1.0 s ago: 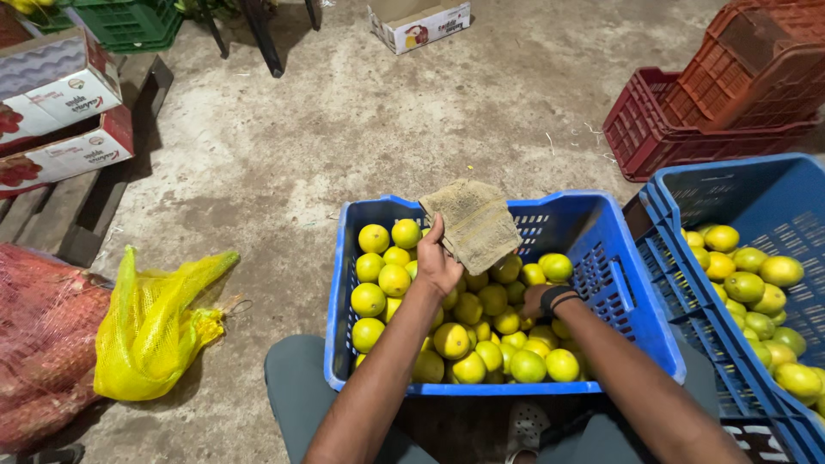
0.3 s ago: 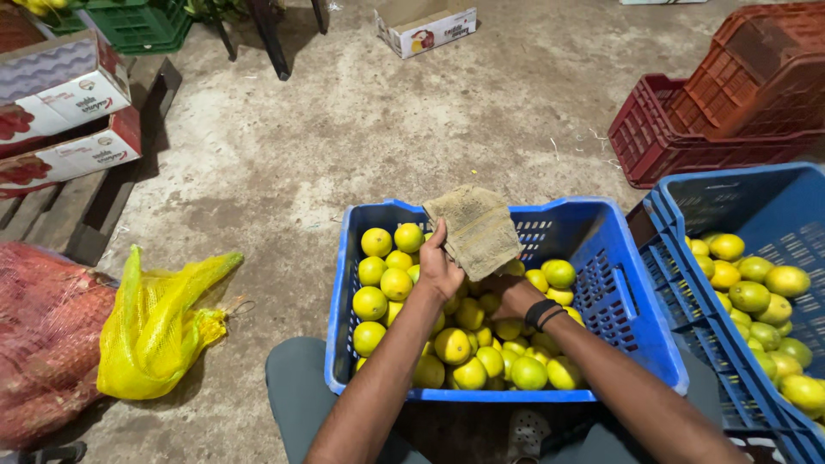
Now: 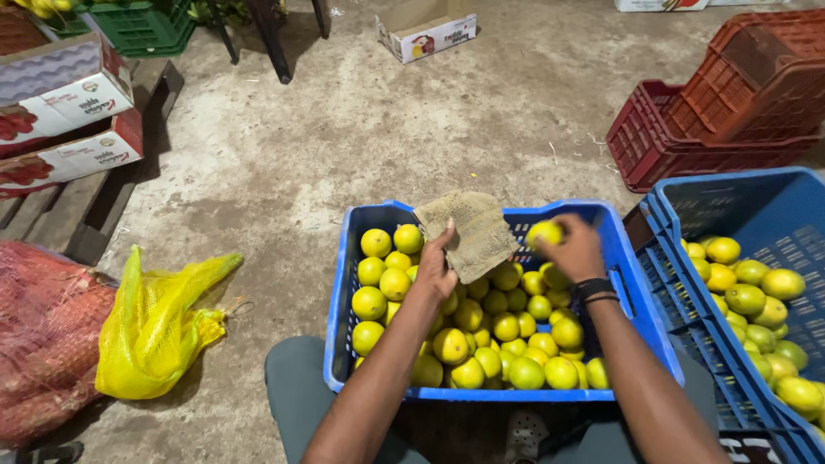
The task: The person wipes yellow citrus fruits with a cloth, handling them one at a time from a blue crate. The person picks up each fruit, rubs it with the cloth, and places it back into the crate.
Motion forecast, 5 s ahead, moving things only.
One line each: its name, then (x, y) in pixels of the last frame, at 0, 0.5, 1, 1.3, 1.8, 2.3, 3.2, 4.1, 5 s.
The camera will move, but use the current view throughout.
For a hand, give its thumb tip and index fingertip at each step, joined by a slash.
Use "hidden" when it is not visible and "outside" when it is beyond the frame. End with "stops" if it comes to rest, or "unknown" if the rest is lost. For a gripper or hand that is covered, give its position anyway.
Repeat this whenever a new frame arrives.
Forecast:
yellow citrus fruit: (545, 236) (477, 242) (478, 243) (482, 235) (492, 231) (492, 230) (475, 247) (496, 234) (481, 237)
left hand: (448, 223)/(462, 217) (449, 226)/(473, 223) (450, 228)/(478, 224) (446, 225)/(476, 220) (446, 224)/(472, 217) (445, 225)/(472, 217) (447, 222)/(478, 220) (443, 224)/(469, 217) (440, 223)/(468, 217)
right hand: (537, 239)/(551, 222) (477, 265)/(481, 224) (479, 263)/(482, 228) (478, 257)/(488, 217) (483, 253)/(499, 212) (487, 251)/(500, 213) (478, 272)/(477, 227) (490, 252)/(499, 214) (480, 253)/(495, 214)

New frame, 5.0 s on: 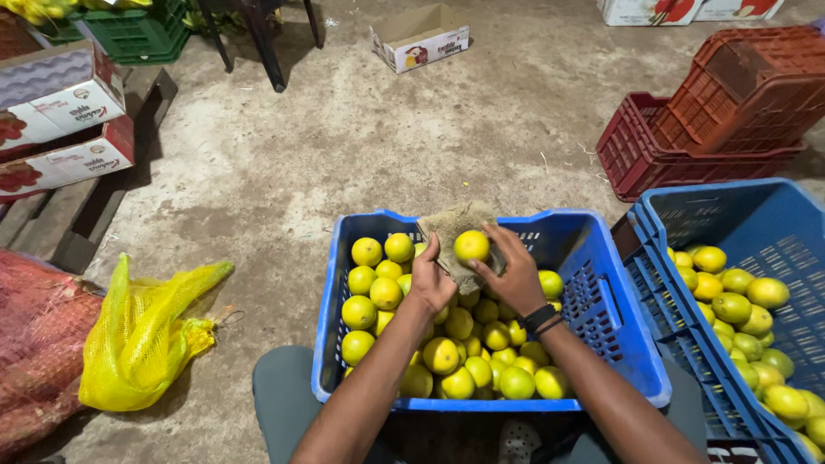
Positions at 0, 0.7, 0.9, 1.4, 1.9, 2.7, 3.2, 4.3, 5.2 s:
beige burlap cloth: (456, 235) (461, 239) (467, 237) (463, 238) (460, 238) (463, 241) (464, 243) (469, 250) (464, 251)
yellow citrus fruit: (472, 246) (478, 245) (471, 260) (472, 257) (472, 251) (478, 255) (479, 253) stops
left hand: (432, 232)/(461, 227) (438, 235)/(465, 228) (444, 234)/(476, 235) (441, 238)/(471, 235) (440, 237)/(468, 232) (442, 236)/(470, 230) (444, 236)/(474, 234) stops
right hand: (471, 263)/(486, 224) (474, 269)/(490, 230) (473, 281)/(478, 245) (474, 277)/(477, 238) (473, 275)/(478, 231) (475, 279)/(482, 236) (482, 273)/(483, 232) stops

